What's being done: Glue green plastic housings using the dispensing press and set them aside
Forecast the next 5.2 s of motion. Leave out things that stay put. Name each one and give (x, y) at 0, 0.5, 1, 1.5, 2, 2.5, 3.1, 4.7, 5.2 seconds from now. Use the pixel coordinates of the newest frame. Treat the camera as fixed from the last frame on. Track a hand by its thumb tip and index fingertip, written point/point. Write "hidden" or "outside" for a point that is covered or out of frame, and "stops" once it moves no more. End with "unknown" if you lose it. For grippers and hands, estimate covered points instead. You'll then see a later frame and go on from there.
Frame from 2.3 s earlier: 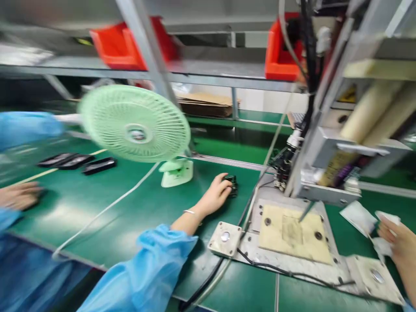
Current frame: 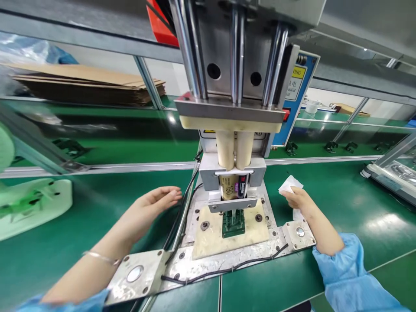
green plastic housing: (233, 223) (233, 223) (233, 223) (233, 223) (233, 223) (233, 223) (233, 223) (217, 306) outside
white wiping cloth: (291, 191) (288, 195) (289, 195) (288, 195) (288, 196) (287, 196) (288, 196) (297, 204) outside
left hand: (180, 195)/(177, 194) (183, 194)/(180, 197) (183, 196)/(181, 197) (184, 196)/(181, 198) (184, 197)/(181, 198) (185, 197)/(182, 198) (185, 197)/(182, 198) (224, 253)/(242, 274) outside
right hand: (282, 193)/(292, 198) (278, 194)/(287, 199) (278, 195)/(289, 199) (278, 195)/(289, 200) (278, 195)/(290, 200) (278, 195)/(289, 200) (278, 195)/(288, 200) (292, 192)/(302, 202) outside

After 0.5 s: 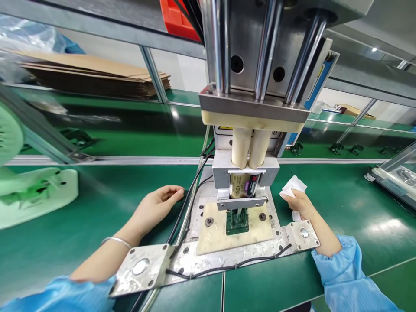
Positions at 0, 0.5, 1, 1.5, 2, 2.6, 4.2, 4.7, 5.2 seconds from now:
green plastic housing: (237, 220) (237, 220) (237, 220) (237, 220) (237, 220) (237, 220) (224, 298) outside outside
white wiping cloth: (292, 196) (292, 195) (292, 196) (292, 196) (291, 196) (291, 196) (301, 205) outside (306, 284)
left hand: (187, 190)/(183, 192) (188, 192)/(184, 193) (188, 192)/(184, 193) (189, 192)/(185, 194) (189, 192)/(185, 193) (190, 193)/(185, 194) (231, 251)/(246, 272) outside outside/(228, 275)
right hand: (282, 194)/(291, 199) (282, 195)/(292, 199) (282, 195)/(292, 200) (282, 195)/(293, 200) (282, 195)/(292, 201) (282, 195)/(291, 200) (297, 193)/(306, 203) outside (305, 299)/(292, 278)

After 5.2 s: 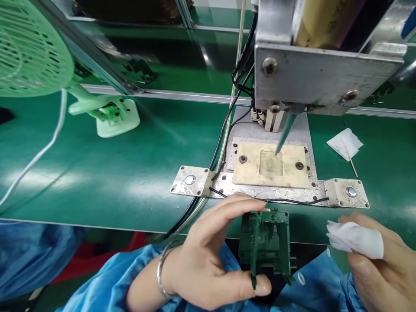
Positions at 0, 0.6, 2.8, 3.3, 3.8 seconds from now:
green plastic housing: (265, 244) (276, 254) (137, 62) (115, 53) (74, 35)
green plastic housing: hidden hidden hidden (179, 105) (186, 135)
white wiping cloth: (354, 238) (282, 268) hidden hidden (368, 212)
left hand: (264, 297)/(264, 205) (278, 310)/(266, 236) (147, 65)/(141, 66) (189, 108)/(186, 113) (185, 138)/(176, 126)
right hand: (347, 249)/(334, 227) (289, 264)/(297, 300) unknown

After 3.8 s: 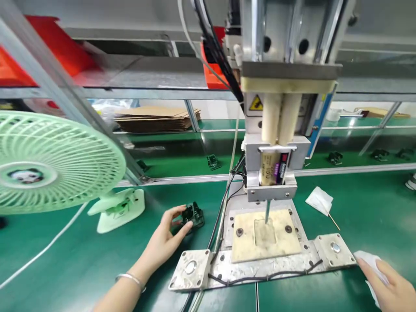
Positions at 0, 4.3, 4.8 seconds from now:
green plastic housing: (192, 217) (269, 222) (269, 222)
white wiping cloth: (372, 270) (317, 206) (319, 206)
right hand: (359, 262)/(357, 263) (309, 205)/(316, 211) (310, 206)/(318, 212)

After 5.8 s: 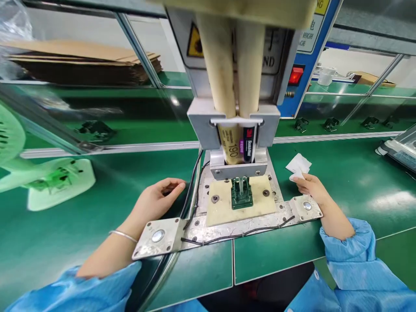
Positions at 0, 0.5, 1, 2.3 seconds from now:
green plastic housing: (241, 193) (241, 193) (240, 203) (243, 281)
white wiping cloth: (297, 175) (297, 175) (297, 176) (292, 291)
left hand: (191, 185)/(186, 186) (206, 190)/(201, 174) (247, 202)/(243, 195) outside/(235, 258)
right hand: (292, 178)/(297, 183) (292, 179)/(298, 184) (291, 179)/(295, 184) (290, 288)/(284, 301)

